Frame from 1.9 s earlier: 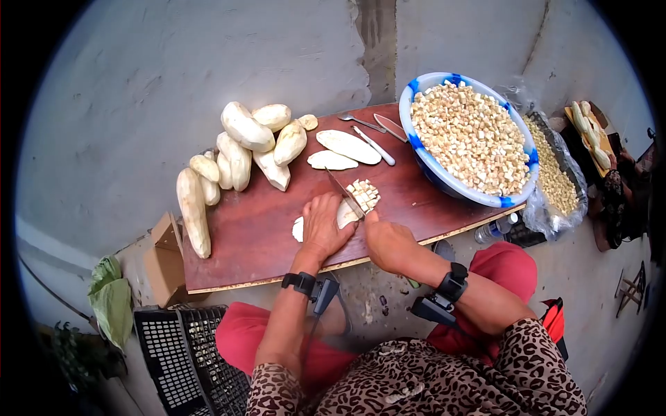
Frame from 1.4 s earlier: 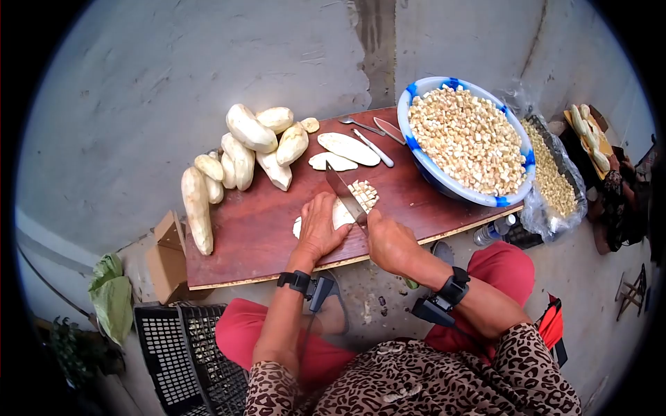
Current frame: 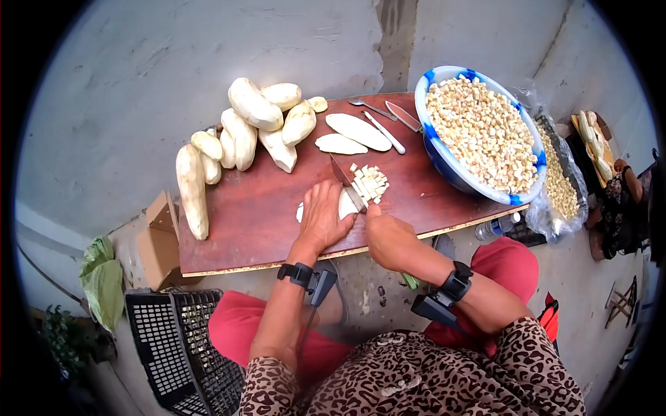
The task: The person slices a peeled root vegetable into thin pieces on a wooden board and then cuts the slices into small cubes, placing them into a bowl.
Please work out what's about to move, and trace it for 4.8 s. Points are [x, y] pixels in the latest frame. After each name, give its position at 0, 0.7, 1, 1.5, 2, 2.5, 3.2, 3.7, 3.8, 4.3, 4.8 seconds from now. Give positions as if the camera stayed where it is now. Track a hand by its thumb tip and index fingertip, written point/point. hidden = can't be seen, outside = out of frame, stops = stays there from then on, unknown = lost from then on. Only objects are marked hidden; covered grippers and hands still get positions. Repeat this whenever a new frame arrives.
cleaver with green handle: [350, 186] [356, 184] [353, 191] [349, 187] [345, 198] [347, 188] [332, 190] [333, 199] [333, 202] [331, 192] [323, 198]
white vegetable strips and cubes: [349, 202] [352, 201] [350, 202] [347, 205] [343, 208] [341, 210] [337, 213] [333, 215] [334, 217] [331, 215] [328, 217]
left hand: [352, 216]/[342, 188] [355, 217]/[340, 188] [353, 218]/[340, 190] [349, 220]/[336, 188] [345, 220]/[333, 192] [345, 224]/[330, 193] [343, 224]/[328, 195] [337, 227]/[324, 200] stops
right hand: [378, 233]/[378, 225] [392, 228]/[391, 219] [391, 236]/[389, 225] [380, 223]/[379, 214] [382, 235]/[383, 228] [380, 224]/[378, 214] [366, 230]/[364, 218] [372, 241]/[371, 229] [372, 243]/[371, 231] [362, 226]/[364, 217] [360, 240]/[359, 230]

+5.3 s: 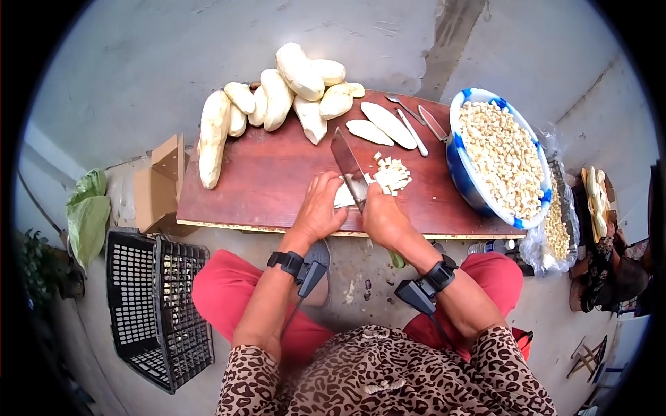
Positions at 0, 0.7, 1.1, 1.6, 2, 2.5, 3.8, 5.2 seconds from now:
cleaver with green handle: [351, 168] [349, 176] [345, 177] [351, 167] [350, 169] [336, 169] [337, 166] [333, 171]
white vegetable strips and cubes: [346, 194] [345, 195] [347, 196] [345, 195] [342, 193] [341, 194] [336, 196] [330, 195]
left hand: [344, 207]/[340, 181] [345, 205]/[340, 180] [344, 204]/[338, 180] [346, 204]/[340, 181] [344, 206]/[336, 181] [342, 205]/[336, 184] [337, 205]/[333, 186] [330, 207]/[324, 189]

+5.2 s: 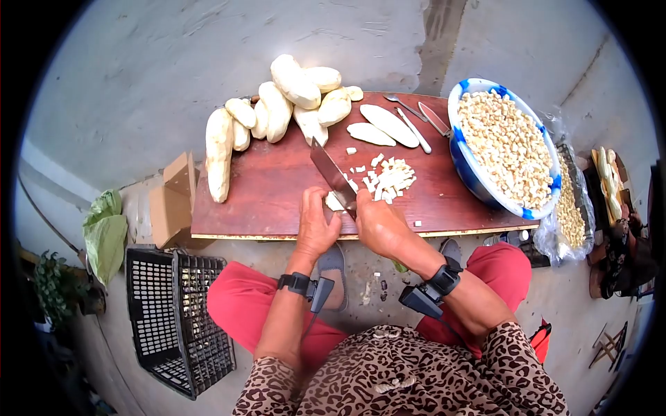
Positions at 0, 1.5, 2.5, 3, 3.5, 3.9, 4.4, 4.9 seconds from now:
cleaver with green handle: [334, 177] [365, 143] [404, 115] [401, 116] [401, 123] [408, 128] [415, 132] [408, 142]
white vegetable strips and cubes: [335, 201] [394, 177] stops
left hand: [335, 212]/[328, 195] [333, 189]/[323, 176] [294, 115]/[313, 114] [316, 122]/[329, 126] [320, 118]/[334, 121] [322, 114]/[336, 115] [345, 138]/[362, 131] [357, 128]/[385, 120]
right hand: [363, 215]/[367, 206] [364, 191]/[372, 179] [401, 143]/[397, 119] [400, 145]/[398, 126] [400, 151]/[393, 139] [413, 157]/[403, 148] [420, 162]/[420, 147] [418, 177]/[416, 173]

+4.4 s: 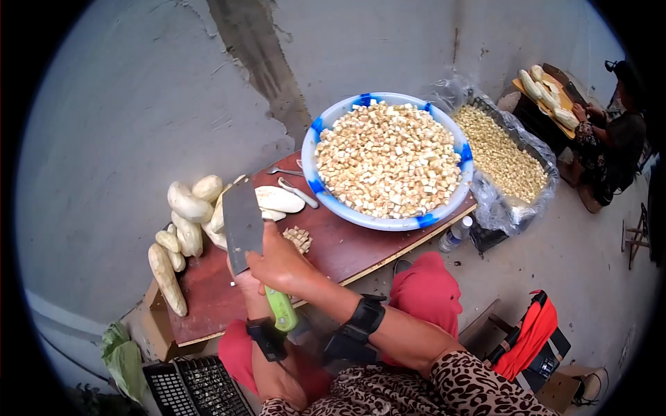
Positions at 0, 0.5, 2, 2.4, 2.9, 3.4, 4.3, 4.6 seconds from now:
cleaver with green handle: [243, 228] [239, 241] [361, 138] [327, 151] [305, 189] [299, 224] [297, 232] [268, 252]
white vegetable strips and cubes: [298, 239] [298, 239] [298, 239] [279, 256] stops
left hand: [224, 244]/[237, 229] [220, 237]/[236, 219] [359, 233]/[348, 217] [330, 238]/[325, 234] [336, 277]/[329, 269] [338, 317]/[341, 311] [343, 322]/[342, 315] [341, 315]/[348, 317]
right hand: [252, 254]/[263, 232] [255, 267]/[264, 258] [378, 176]/[373, 179] [343, 186]/[342, 188] [319, 216]/[327, 218] [310, 233]/[316, 233] [304, 241]/[310, 232] [271, 262]/[277, 250]

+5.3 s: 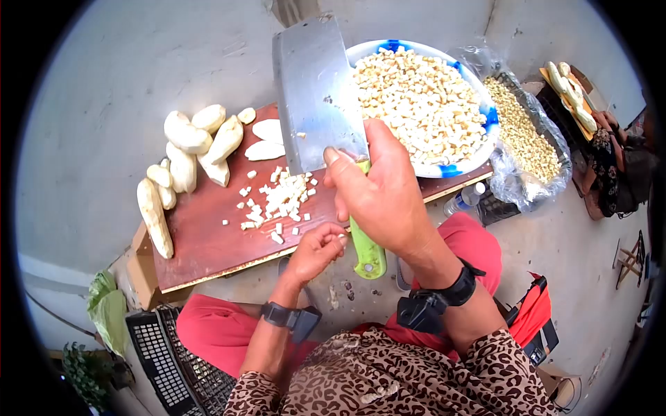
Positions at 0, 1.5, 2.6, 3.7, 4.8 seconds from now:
cleaver with green handle: [321, 98] [318, 198] [300, 231] [377, 124] [433, 96]
white vegetable strips and cubes: [283, 197] [274, 197] [261, 196] [331, 38] [233, 211]
left hand: [346, 239]/[347, 238] [260, 210]/[232, 201] [287, 201]/[260, 191] [376, 63]/[345, 47] [367, 100]/[374, 85]
right hand: [331, 153]/[337, 139] [336, 232]/[341, 227] [304, 263]/[309, 255] [371, 167]/[389, 156] [442, 135]/[440, 136]

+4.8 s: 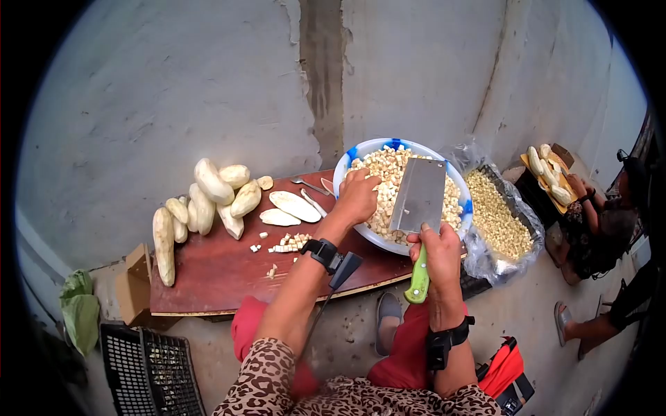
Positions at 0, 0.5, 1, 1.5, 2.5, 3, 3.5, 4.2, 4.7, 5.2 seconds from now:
cleaver with green handle: [419, 196] [362, 216] [336, 237] [329, 254] [317, 261] [299, 267] [335, 227] [395, 197] [367, 204] [358, 206]
white vegetable strips and cubes: [291, 243] [291, 243] [285, 250] [280, 254] [270, 262] [264, 251] [313, 215] hidden hidden hidden
left hand: [372, 192]/[378, 180] [312, 219]/[309, 218] [307, 253]/[301, 247] [284, 239]/[272, 231] [297, 257]/[280, 239] [296, 245]/[285, 236] [333, 185]/[321, 172] [351, 176]/[348, 172] [296, 220]/[300, 209] [299, 209]/[302, 207]
right hand: [423, 223]/[421, 224] [366, 252]/[369, 246] [343, 272]/[355, 266] [338, 279]/[347, 275] [322, 288]/[331, 284] [295, 296]/[301, 291] [329, 262]/[339, 254] [385, 241]/[390, 234] [363, 248]/[367, 242] [356, 251]/[360, 241]

